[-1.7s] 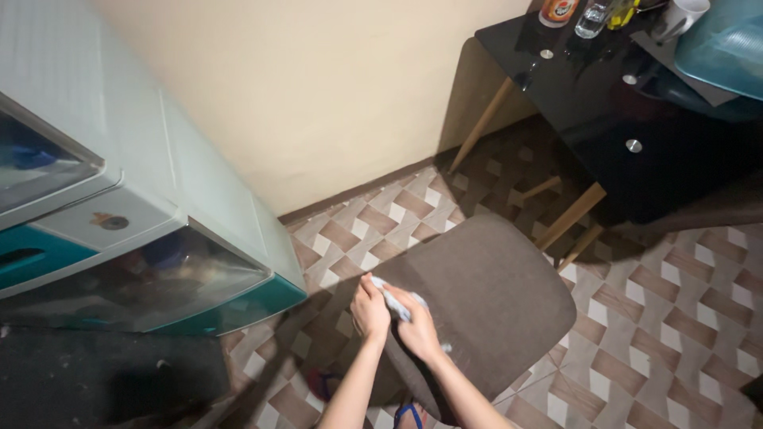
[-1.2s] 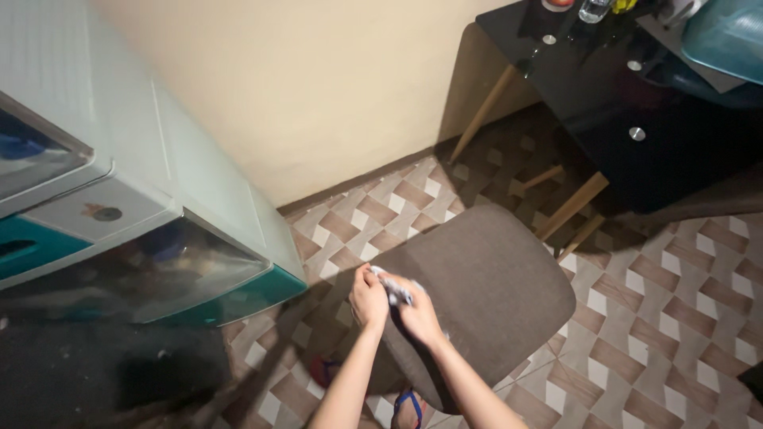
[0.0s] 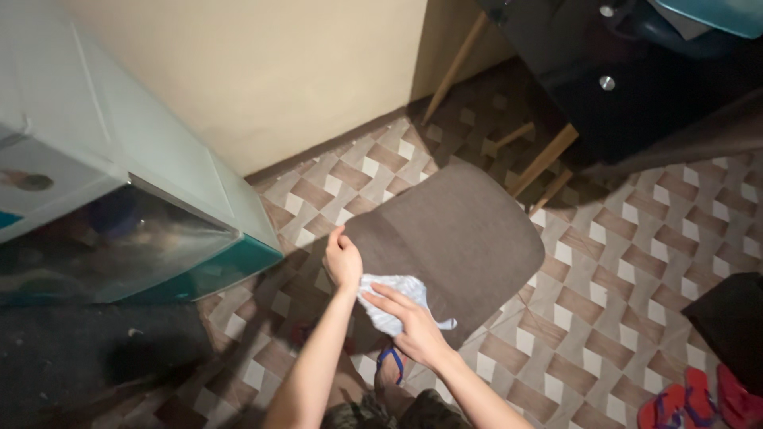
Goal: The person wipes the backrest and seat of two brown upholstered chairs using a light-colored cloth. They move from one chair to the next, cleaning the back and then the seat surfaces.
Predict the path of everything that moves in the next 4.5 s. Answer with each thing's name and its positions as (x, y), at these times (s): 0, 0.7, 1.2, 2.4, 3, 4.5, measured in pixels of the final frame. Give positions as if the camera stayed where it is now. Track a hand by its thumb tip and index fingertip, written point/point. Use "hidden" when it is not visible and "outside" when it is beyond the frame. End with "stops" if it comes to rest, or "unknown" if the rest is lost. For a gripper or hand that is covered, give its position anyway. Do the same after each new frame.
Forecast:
light blue striped cloth: (395, 303) (426, 356) (440, 374) (457, 350) (457, 359) (464, 338)
left hand: (341, 236)/(342, 225) (350, 236)/(342, 226) (353, 238)/(341, 226) (407, 354)/(428, 336) stops
right hand: (405, 337)/(366, 298) (427, 381)/(394, 348) (430, 396)/(426, 361) (460, 368)/(447, 334) (454, 382)/(446, 343) (466, 354)/(450, 324)

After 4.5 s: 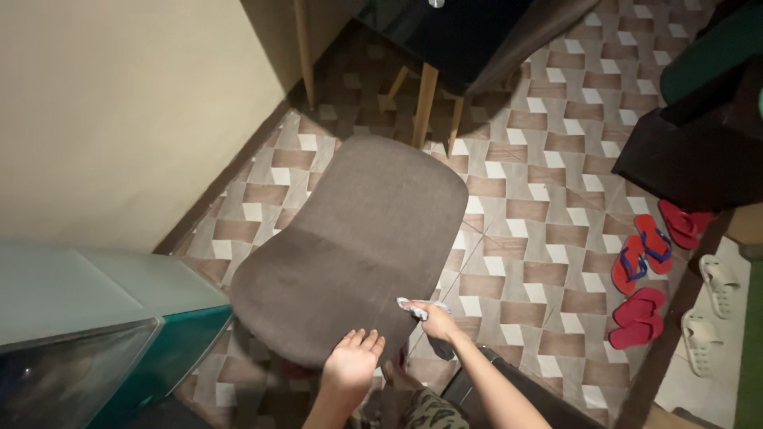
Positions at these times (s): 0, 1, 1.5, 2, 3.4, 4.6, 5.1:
light blue striped cloth: (420, 310) (396, 303) (372, 307) (363, 306) (349, 326) (330, 323) (337, 304)
left hand: (367, 363)/(378, 338) (380, 374)/(379, 342) (391, 368)/(380, 353) (295, 309)/(289, 289) (271, 307)/(276, 282) (271, 306)/(271, 284) (267, 307)/(268, 284)
right hand: (428, 323)/(401, 304) (392, 313)/(375, 301) (387, 316)/(357, 306) (368, 314)/(342, 302) (364, 342)/(332, 332) (344, 338)/(313, 329) (329, 293)/(331, 291)

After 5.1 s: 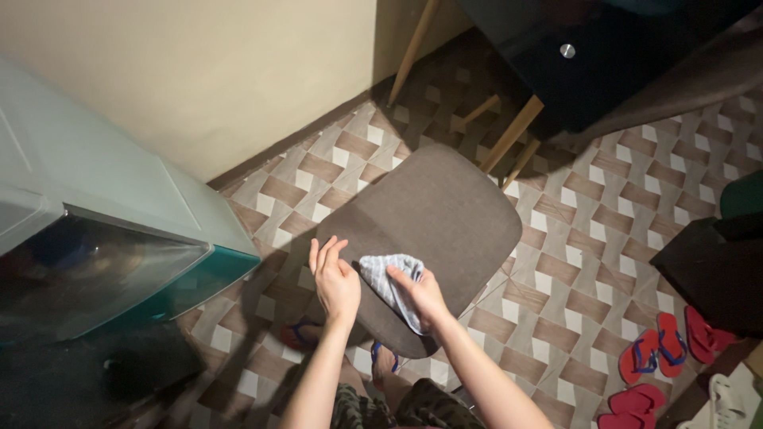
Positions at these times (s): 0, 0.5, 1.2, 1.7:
light blue striped cloth: (395, 284) (415, 276) stops
left hand: (336, 262)/(344, 242) (400, 266)/(395, 256) (393, 238)/(387, 238) (391, 233)/(389, 223)
right hand: (392, 270)/(391, 270) (417, 251)/(411, 254) (419, 267)/(424, 234) (423, 263)/(418, 250)

